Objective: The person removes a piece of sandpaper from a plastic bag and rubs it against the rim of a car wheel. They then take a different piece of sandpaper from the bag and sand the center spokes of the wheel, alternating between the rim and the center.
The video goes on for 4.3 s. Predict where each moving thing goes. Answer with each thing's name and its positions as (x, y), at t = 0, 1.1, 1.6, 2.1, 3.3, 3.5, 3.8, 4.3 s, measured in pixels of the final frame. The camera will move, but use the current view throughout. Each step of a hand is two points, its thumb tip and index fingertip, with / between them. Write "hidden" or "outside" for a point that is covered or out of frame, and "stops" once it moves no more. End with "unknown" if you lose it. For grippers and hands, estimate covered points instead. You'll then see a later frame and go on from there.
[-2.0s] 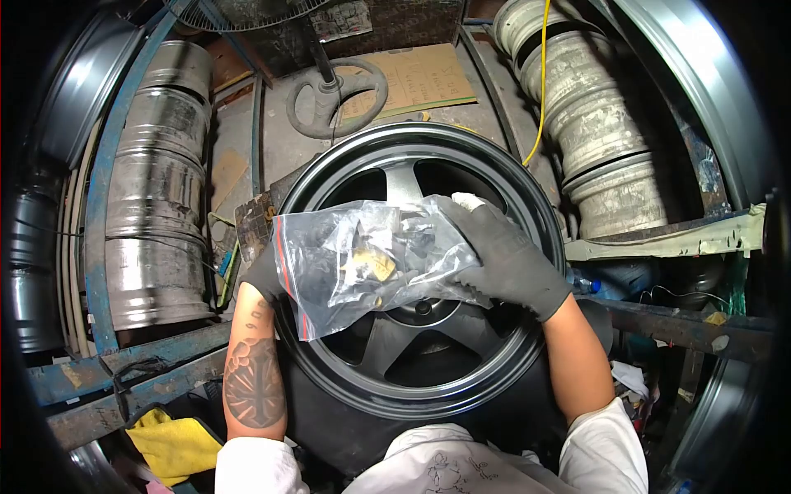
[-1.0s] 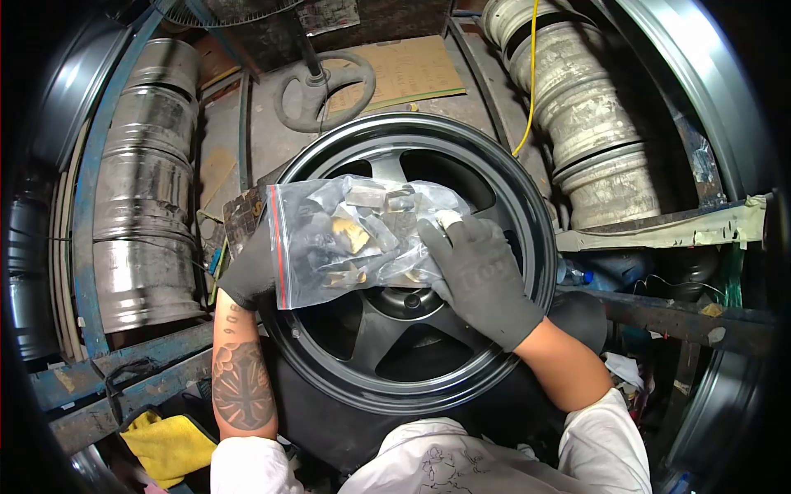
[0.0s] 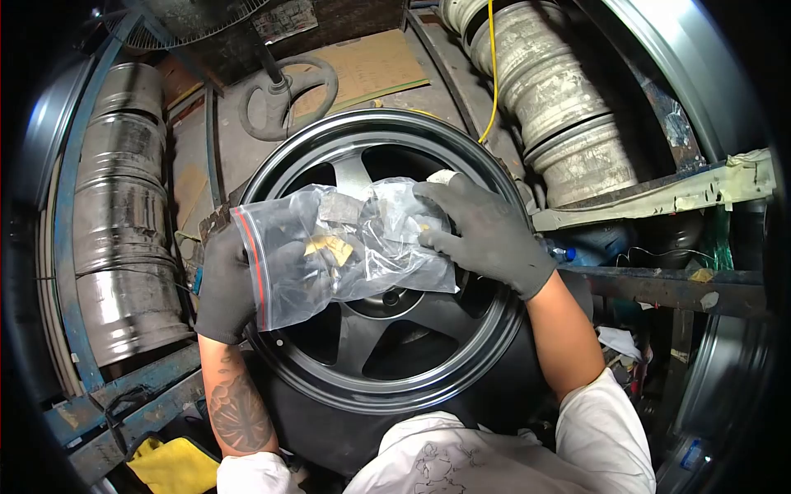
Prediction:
clear zip bag with red seal, holding sandpaper scraps: (346, 245) (344, 253) (354, 251) (352, 258) (346, 262) stops
left hand: (297, 251)/(286, 221) (332, 268)/(336, 256) (361, 262)/(357, 237) (361, 276)/(362, 257) (348, 258)/(353, 242) (359, 255)/(364, 239) (363, 263)/(367, 227) (379, 275)/(375, 222)
right hand: (431, 235)/(428, 192) (433, 255)/(429, 233) (432, 230)/(429, 216) (446, 224)/(442, 210) (388, 268)/(364, 217) (384, 270)/(366, 217) (394, 256)/(382, 205) (422, 237)/(408, 203)

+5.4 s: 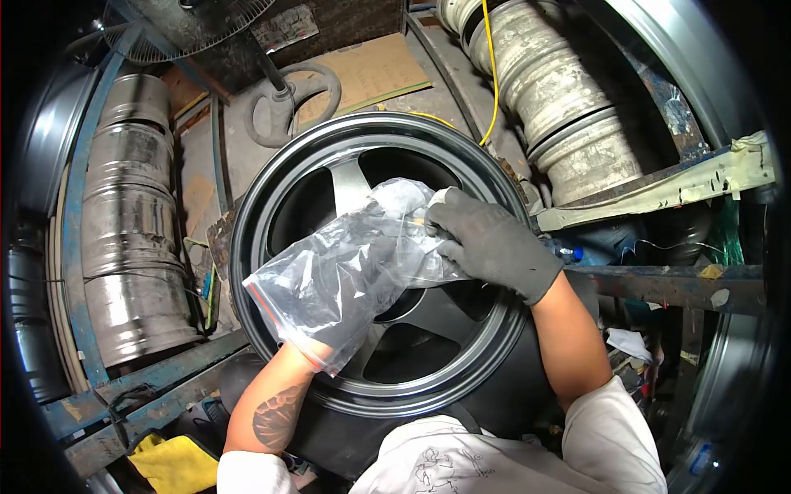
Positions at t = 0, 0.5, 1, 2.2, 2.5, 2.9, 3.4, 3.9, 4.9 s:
clear zip bag with red seal, holding sandpaper scraps: (356, 266) (361, 273) (357, 264) (352, 262) (352, 261) (353, 261) (350, 267) (355, 271) (369, 278)
left hand: (399, 273)/(395, 242) (381, 298)/(377, 262) (325, 289)/(324, 259) (295, 277)/(294, 260) (320, 272)/(316, 243) (304, 266)/(302, 245) (335, 299)/(329, 259) (355, 290)/(359, 269) (384, 321)/(400, 291)
right hand: (443, 249)/(434, 216) (435, 241)/(430, 219) (453, 223)/(449, 207) (454, 218)/(452, 205) (454, 219)/(448, 203) (454, 220)/(448, 203) (447, 221)/(452, 208) (446, 222)/(448, 207) (441, 220)/(438, 208)

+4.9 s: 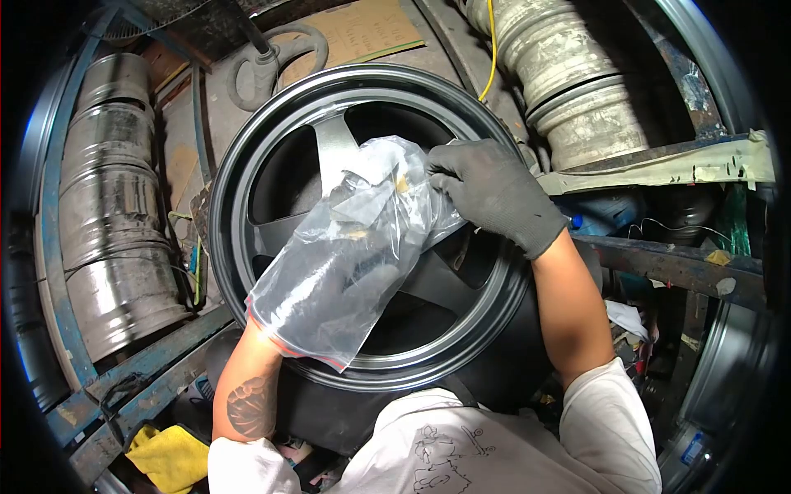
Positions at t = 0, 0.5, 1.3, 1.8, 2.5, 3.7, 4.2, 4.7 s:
clear zip bag with red seal, holding sandpaper scraps: (356, 245) (353, 248) (360, 242) (349, 228) (360, 224) (235, 455) (294, 449) (261, 434)
small gray sandpaper piece with yellow backing: hidden hidden hidden (235, 221) (216, 190) outside hidden hidden
left hand: (374, 293)/(391, 259) (384, 272)/(386, 242) (332, 246)/(343, 221) (225, 230)/(225, 230) (168, 203)/(191, 184) outside (237, 448)/(226, 447) (210, 432)/(212, 433)
right hand: (436, 179)/(433, 165) (431, 177)/(431, 165) (450, 169)/(452, 163) (463, 170)/(463, 165) (464, 171)/(462, 163) (435, 203)/(429, 184) (419, 243)/(410, 217) (413, 240)/(404, 213)

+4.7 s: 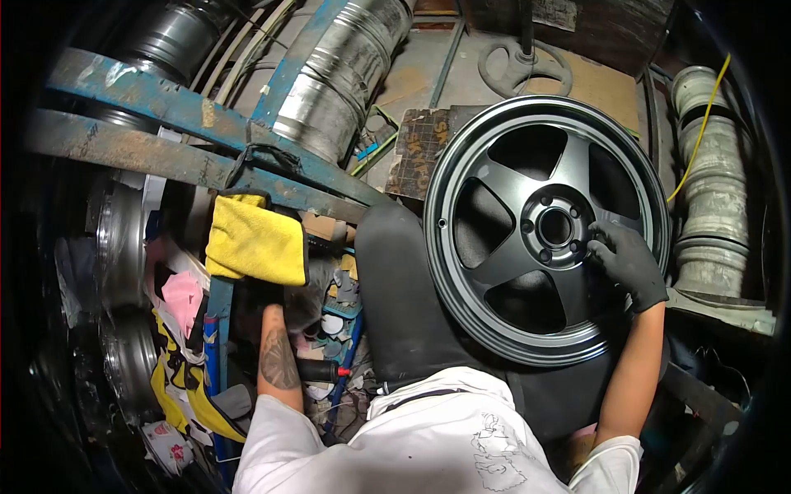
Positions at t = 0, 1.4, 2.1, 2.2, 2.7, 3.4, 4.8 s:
small gray sandpaper piece with yellow backing: hidden (586, 205) (586, 178) (586, 179) (578, 203) (602, 187) (584, 201)
left hand: (269, 270)/(267, 273) (558, 182)/(560, 187) (569, 137)/(568, 129) (574, 149)/(569, 130) (586, 182)/(583, 134) (594, 188)/(591, 179) (582, 179)/(583, 170)
right hand: (594, 245)/(595, 227) (597, 207)/(589, 203) (596, 182)/(593, 184) (596, 184)/(594, 179) (591, 210)/(582, 177) (600, 185)/(600, 189) (601, 183)/(590, 180)

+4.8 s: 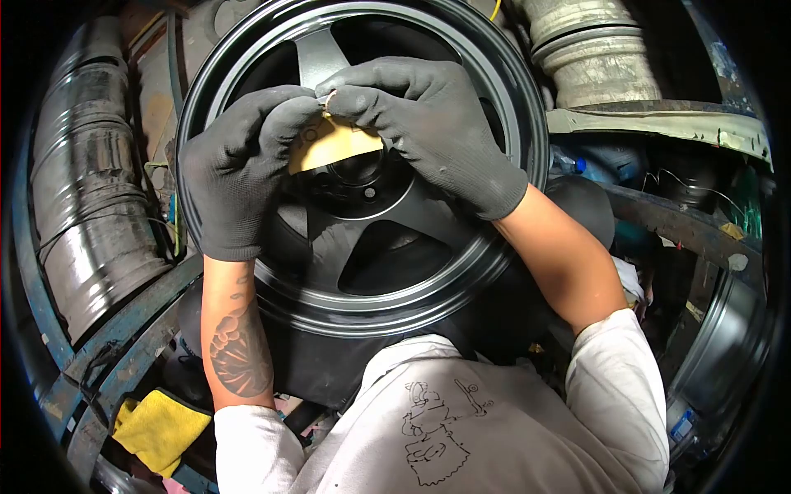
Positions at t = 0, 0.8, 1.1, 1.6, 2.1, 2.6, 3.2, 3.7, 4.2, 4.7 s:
small gray sandpaper piece with yellow backing: (331, 136) (328, 136) (331, 126) (326, 124) (330, 111) (332, 102) (308, 126) (320, 132) (367, 245) (400, 308)
left hand: (303, 109)/(301, 91) (312, 106)/(306, 94) (316, 112)/(310, 98) (311, 107)/(305, 103) (312, 117)/(297, 105) (334, 122)/(309, 107) (294, 104)/(292, 106) (289, 111)/(292, 109) (301, 153)/(291, 133) (192, 142)/(195, 138)
right hand: (331, 91)/(323, 95) (324, 98)/(319, 94) (332, 92)/(323, 95) (328, 95)/(323, 98) (331, 97)/(326, 98) (333, 94)/(323, 99) (317, 131)/(318, 113) (331, 129)/(325, 113) (383, 261)/(364, 242) (430, 315)/(396, 307)

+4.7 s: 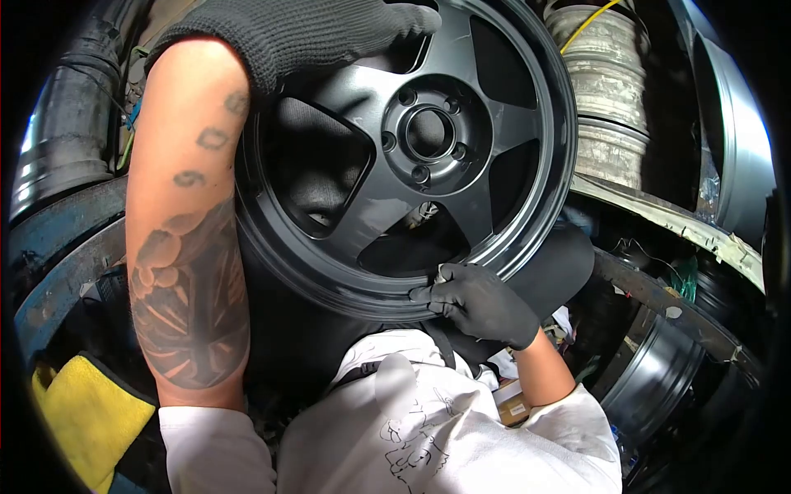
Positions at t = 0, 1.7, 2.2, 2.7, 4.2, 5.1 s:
small gray sandpaper piece with yellow backing: (420, 295) (410, 299) (419, 302) (417, 304) (393, 297) (405, 297)
left hand: (443, 14)/(395, 9) outside outside outside outside outside
right hand: (449, 307)/(419, 293) (419, 312)/(408, 300) (432, 317)/(430, 304) (420, 313)/(430, 309) (402, 313)/(413, 310) (415, 309)/(411, 293)

